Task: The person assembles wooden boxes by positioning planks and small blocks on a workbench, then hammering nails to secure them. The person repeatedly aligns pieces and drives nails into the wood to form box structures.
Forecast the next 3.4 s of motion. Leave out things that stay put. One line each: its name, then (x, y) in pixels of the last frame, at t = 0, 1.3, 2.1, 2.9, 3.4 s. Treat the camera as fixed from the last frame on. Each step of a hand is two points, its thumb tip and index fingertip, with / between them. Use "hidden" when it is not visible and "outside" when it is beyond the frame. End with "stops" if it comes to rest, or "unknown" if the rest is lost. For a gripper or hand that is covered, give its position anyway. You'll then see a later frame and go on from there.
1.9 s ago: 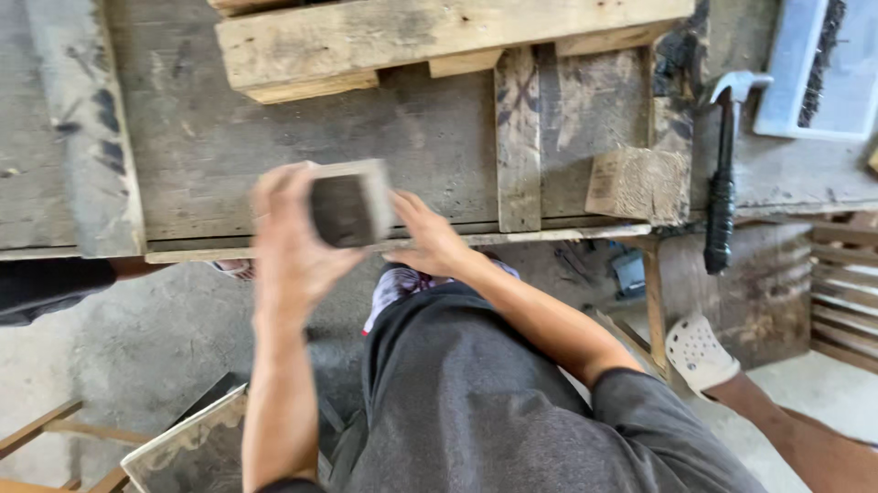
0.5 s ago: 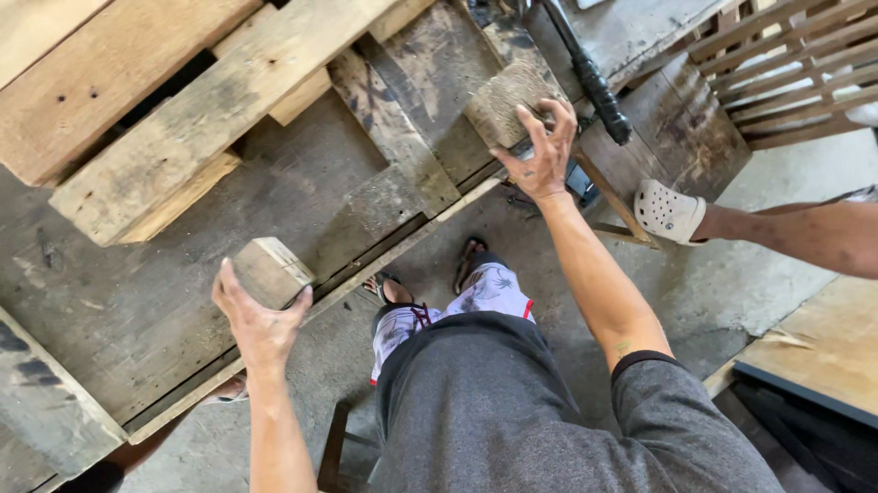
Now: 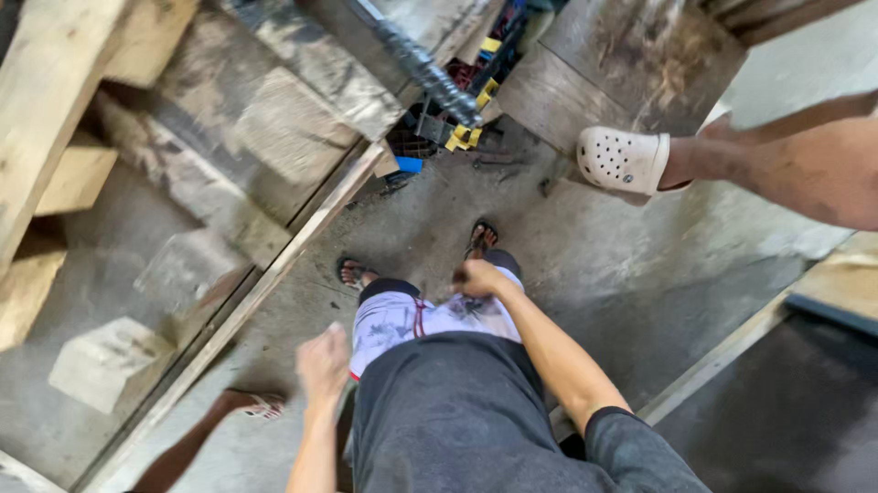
long wooden plank: hidden (345, 213) (351, 332) (232, 319) (131, 338)
left hand: (340, 331)/(339, 341) (370, 235)/(321, 225) (251, 485)/(190, 431) (106, 440)/(134, 437) outside
right hand: (451, 291)/(455, 277) (464, 225)/(471, 212) (526, 199)/(519, 173) (355, 92)/(379, 96) (292, 120)/(312, 134)

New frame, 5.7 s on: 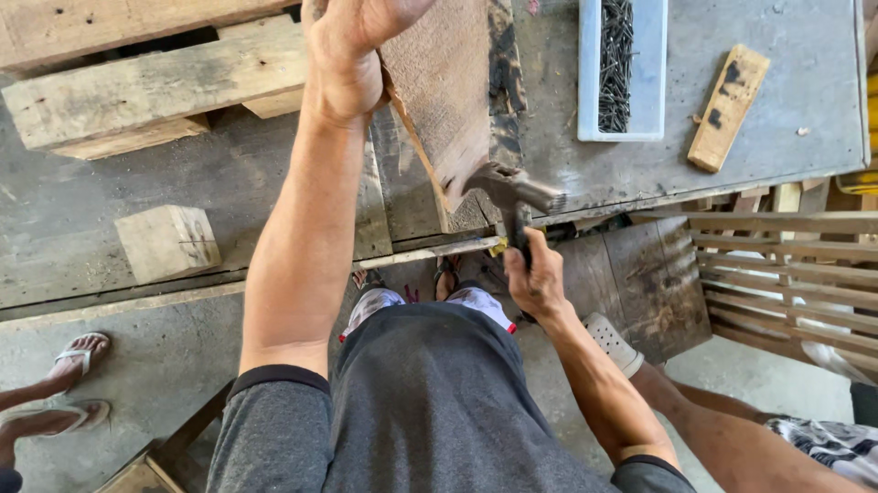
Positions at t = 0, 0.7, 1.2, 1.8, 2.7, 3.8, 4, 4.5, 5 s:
long wooden plank: hidden (457, 85) (449, 91) (415, 71) (431, 72) (440, 93) (483, 84) (626, 77) (208, 198)
claw hammer: (516, 226) (576, 245) (521, 243) (561, 250) (514, 262) (523, 301) (539, 291) (538, 318) (512, 301)
right hand: (508, 243)/(514, 232) (532, 251)/(527, 245) (521, 246)/(514, 251) (553, 263)/(541, 264) (522, 249)/(505, 259) (533, 282)/(518, 298) (553, 282)/(531, 289) (559, 284)/(538, 287) (530, 289)/(513, 292)

